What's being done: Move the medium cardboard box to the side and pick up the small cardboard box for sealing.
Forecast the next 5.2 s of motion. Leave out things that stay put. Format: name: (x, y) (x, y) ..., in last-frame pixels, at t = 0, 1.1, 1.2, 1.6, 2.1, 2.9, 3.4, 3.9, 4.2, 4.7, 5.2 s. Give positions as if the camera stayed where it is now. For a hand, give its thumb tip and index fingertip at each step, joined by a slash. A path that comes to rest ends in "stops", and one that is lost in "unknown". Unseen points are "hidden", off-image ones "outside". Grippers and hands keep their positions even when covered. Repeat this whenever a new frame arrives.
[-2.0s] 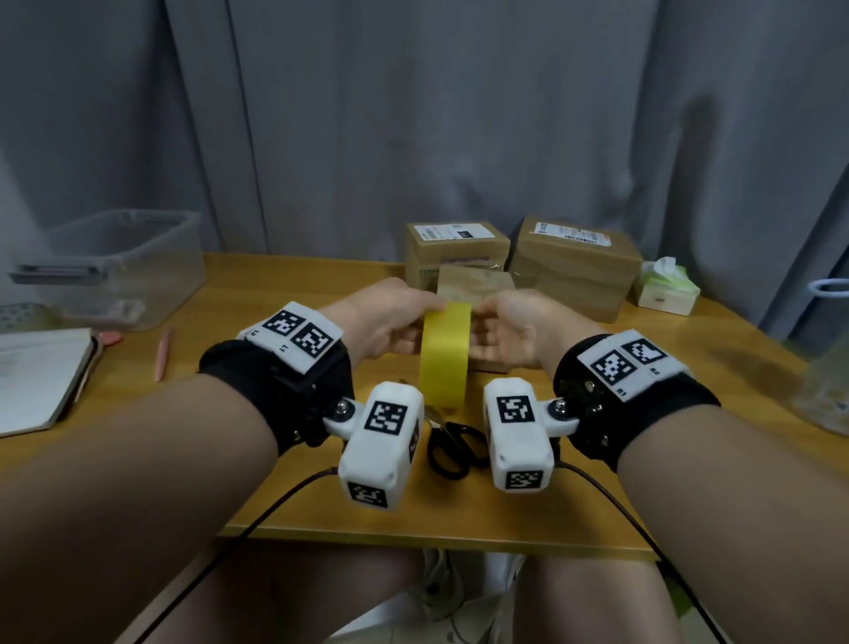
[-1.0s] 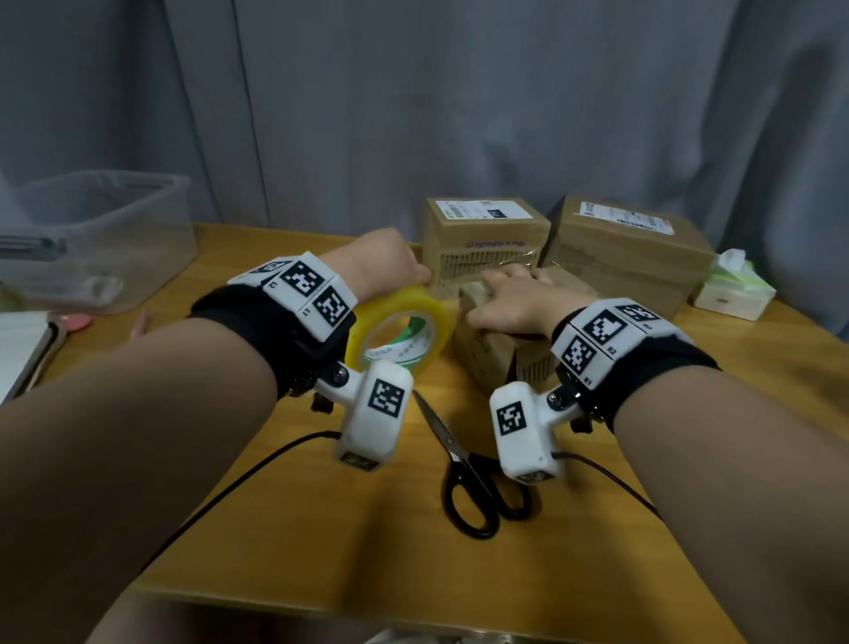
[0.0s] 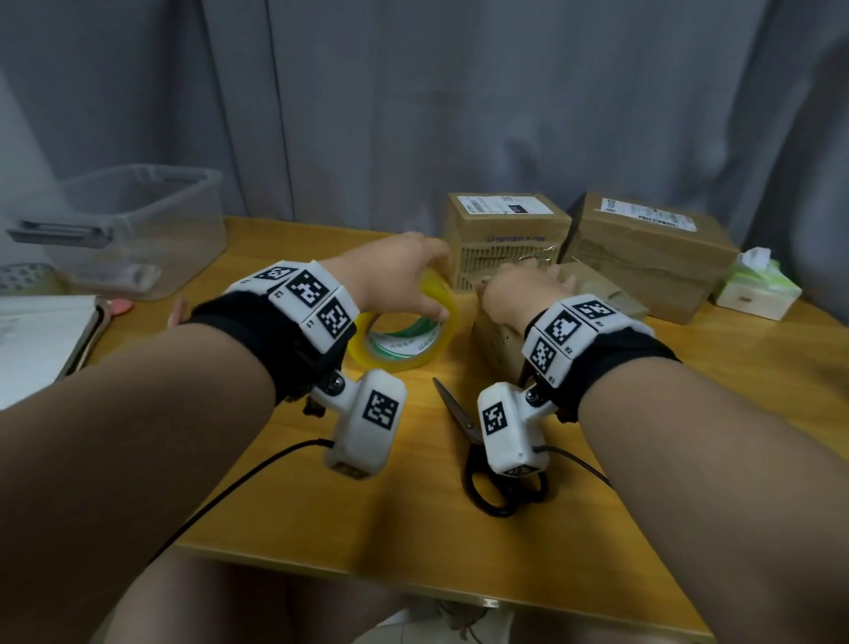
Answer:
yellow packing tape roll: (403, 327) (395, 329) (395, 330) (402, 327) (400, 328) (411, 352) (416, 350) (428, 341) (428, 334) (425, 339) (429, 333)
small cardboard box: (544, 323) (551, 318) (548, 316) (561, 337) (560, 325) stops
black-handled scissors: (480, 447) (480, 447) (480, 447) (480, 447) (480, 452) (520, 398) (582, 405) (579, 386) (571, 378) (587, 398) (543, 372)
left hand: (449, 315)/(449, 272) (443, 306)/(438, 277) (446, 294)/(440, 274) (450, 292)/(441, 277) (444, 295)/(434, 278) (463, 312)/(449, 293) (466, 287)/(444, 298) (469, 284)/(446, 292) (464, 301)/(444, 292) (460, 307)/(440, 310) (458, 307)/(440, 305)
right hand: (492, 288)/(517, 264) (500, 304)/(485, 281) (486, 292)/(483, 280) (479, 331)/(489, 341) (464, 456)/(507, 424) (548, 419)/(519, 399) (599, 411)/(586, 404) (524, 344)/(541, 394) (518, 341)/(543, 385) (525, 366)/(544, 410) (486, 335)/(510, 378)

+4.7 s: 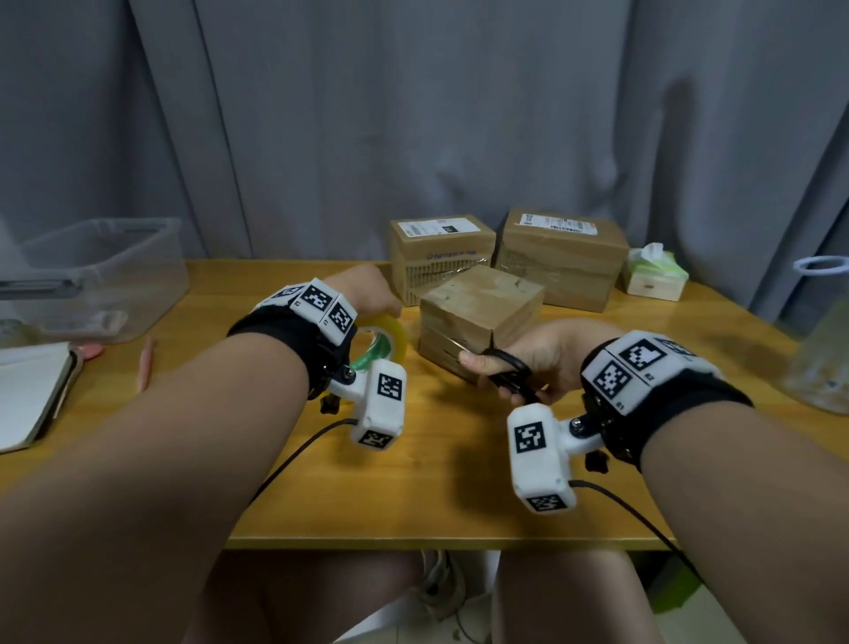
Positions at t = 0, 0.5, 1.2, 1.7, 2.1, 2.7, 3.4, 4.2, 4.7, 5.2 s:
yellow packing tape roll: (375, 344) (378, 339) (365, 341) (341, 349) (357, 329) (355, 327) (358, 336) (373, 346) (373, 347) (365, 347)
small cardboard box: (480, 320) (480, 320) (480, 320) (480, 320) (456, 311) (463, 309) (461, 323) stops
black-handled scissors: (499, 369) (467, 355) (474, 356) (464, 384) stops
left hand: (402, 314)/(385, 319) (401, 315)/(386, 315) (391, 310)/(370, 311) (366, 296)/(367, 299) (367, 266)/(366, 274) (362, 267)/(362, 275) (380, 271)/(383, 279) (403, 285)/(404, 293) (405, 287)/(404, 294) (391, 284)/(393, 293)
right hand: (453, 353)/(478, 390) (423, 334)/(449, 368) (434, 355)/(463, 372) (471, 369)/(480, 367) (412, 296)/(409, 294) (441, 323)/(433, 271) (398, 276)/(390, 272) (424, 296)/(421, 291) (423, 298)/(414, 286) (408, 293)/(408, 278)

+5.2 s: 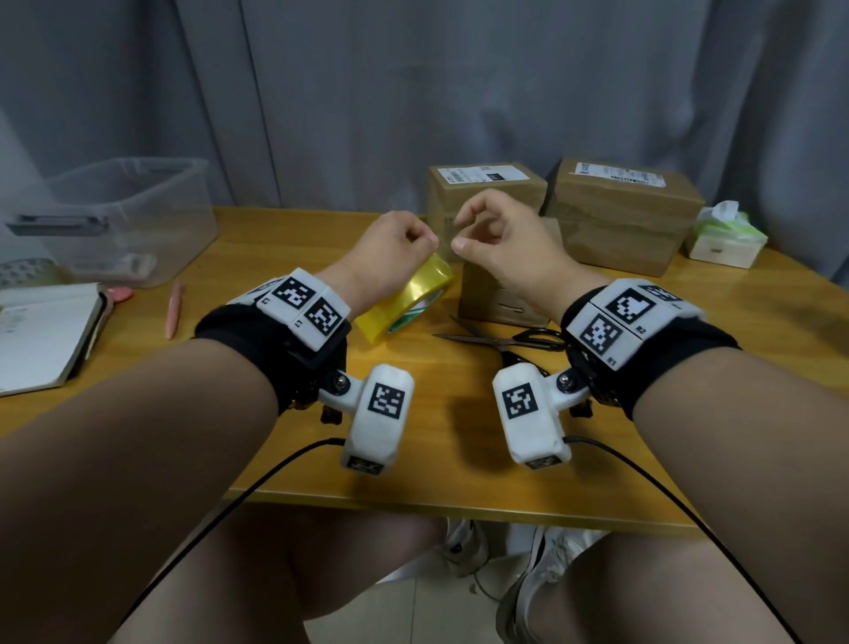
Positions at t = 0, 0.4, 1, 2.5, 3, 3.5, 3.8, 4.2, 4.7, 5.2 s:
yellow packing tape roll: (406, 299) (409, 300) (362, 280) hidden hidden (397, 313) (397, 313) (372, 299) (436, 175) (566, 118)
small cardboard box: (511, 281) (511, 281) (510, 266) (523, 242) (511, 269) (503, 276) stops
left hand: (435, 231)/(436, 242) (448, 242)/(442, 245) (436, 274)/(441, 248) (489, 193)/(452, 199) (466, 211)/(460, 241) (443, 284)/(423, 252) (427, 311)/(419, 267) (417, 258)/(414, 265) (417, 93)/(414, 101) (496, 59)/(477, 117)
right hand: (454, 241)/(455, 224) (448, 244)/(449, 248) (502, 277)/(517, 235) (586, 205)/(594, 192) (561, 212)/(558, 210) (498, 217)/(499, 203) (499, 219)/(520, 195) (497, 220)/(515, 191) (426, 140)/(425, 184) (543, 75)/(555, 112)

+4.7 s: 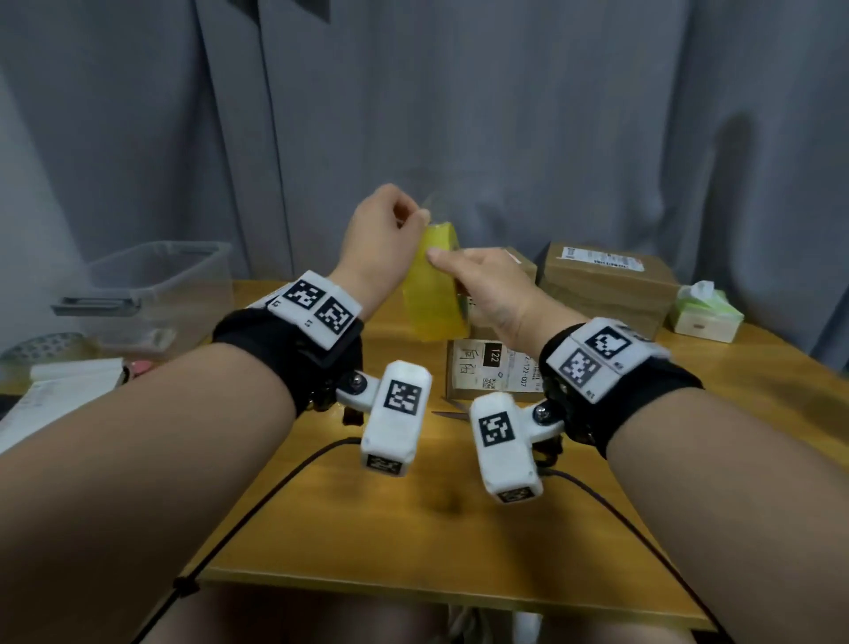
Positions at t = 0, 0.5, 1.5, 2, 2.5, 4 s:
yellow packing tape roll: (435, 281) (542, 239) (570, 243) (528, 261) (508, 275) (577, 259)
left hand: (420, 207)/(417, 213) (485, 185)/(471, 223) (435, 239)/(447, 244) (423, 288)/(423, 293) (411, 310)/(412, 315) (490, 341)/(467, 292)
right hand: (427, 248)/(426, 279) (523, 199)/(536, 224) (499, 227)/(546, 225) (486, 232)/(498, 232) (455, 251)/(473, 250) (526, 250)/(562, 239)

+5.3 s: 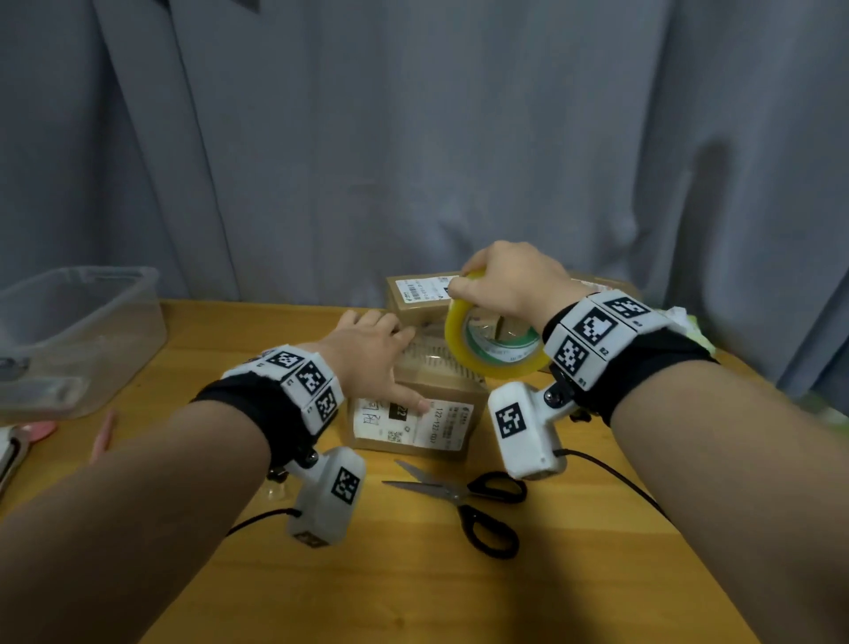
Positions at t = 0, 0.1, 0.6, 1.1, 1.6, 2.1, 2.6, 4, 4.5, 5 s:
yellow packing tape roll: (499, 329) (477, 329) (504, 333) (519, 398) (512, 403) (507, 407) (495, 306) (517, 320) (521, 369) (502, 374)
small cardboard box: (418, 400) (405, 405) (402, 405) (406, 405) (405, 405) (403, 407) (406, 371) (425, 375) (424, 380) (411, 380)
left hand: (435, 403)/(416, 326) (415, 410)/(397, 330) (432, 404)/(405, 320) (432, 401)/(432, 340) (418, 401)/(402, 336) (442, 416)/(419, 332) (446, 354)/(418, 286) (418, 363)/(398, 302) (422, 354)/(415, 301) (463, 383)/(445, 314)
right hand: (455, 279)/(462, 282) (430, 283)/(441, 285) (455, 293)/(468, 295) (452, 349)/(478, 366) (424, 365)/(461, 357) (423, 364)/(466, 370) (469, 307)/(481, 255) (465, 268)/(470, 274) (446, 321)/(477, 343) (443, 318)/(460, 327)

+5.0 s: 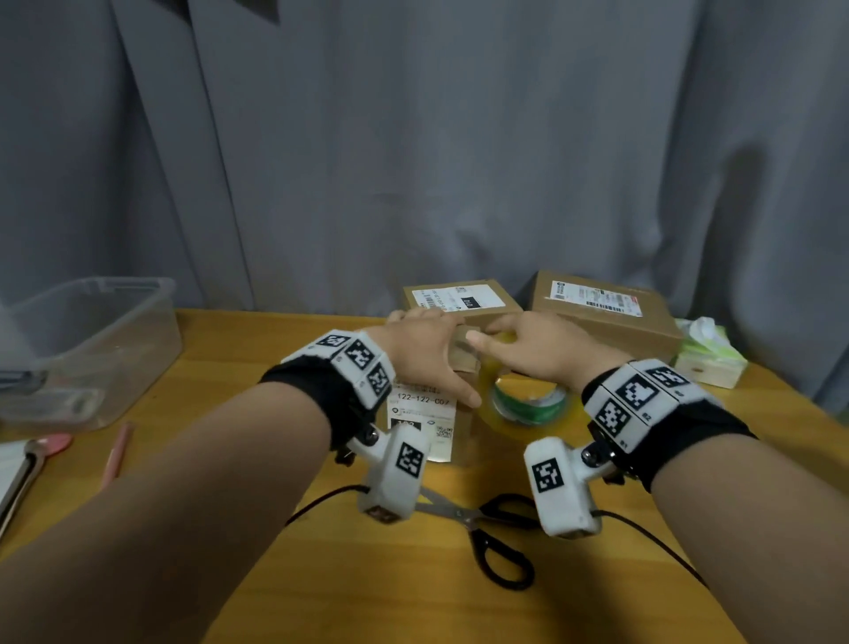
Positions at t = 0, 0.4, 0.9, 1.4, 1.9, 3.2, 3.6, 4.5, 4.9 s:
yellow packing tape roll: (527, 390) (475, 290) (400, 337) (500, 345) (492, 339) (526, 379) (456, 291) (504, 362) (502, 368)
small cardboard box: (431, 396) (448, 383) (421, 424) (430, 417) (433, 411) (422, 397) (431, 392) (404, 398) (401, 404)
left hand: (487, 401)/(465, 327) (449, 364)/(402, 312) (402, 387)/(386, 353) (412, 395)/(412, 355) (452, 425)/(428, 353) (480, 403)/(460, 327) (442, 346)/(411, 303) (379, 369)/(375, 332) (456, 371)/(435, 330)
right hand: (465, 332)/(481, 340) (460, 235)/(479, 236) (343, 293)/(378, 288) (438, 332)/(463, 305) (423, 300)/(462, 285) (511, 377)/(511, 329) (470, 260)/(423, 226) (487, 329)/(437, 326) (477, 336)/(435, 330)

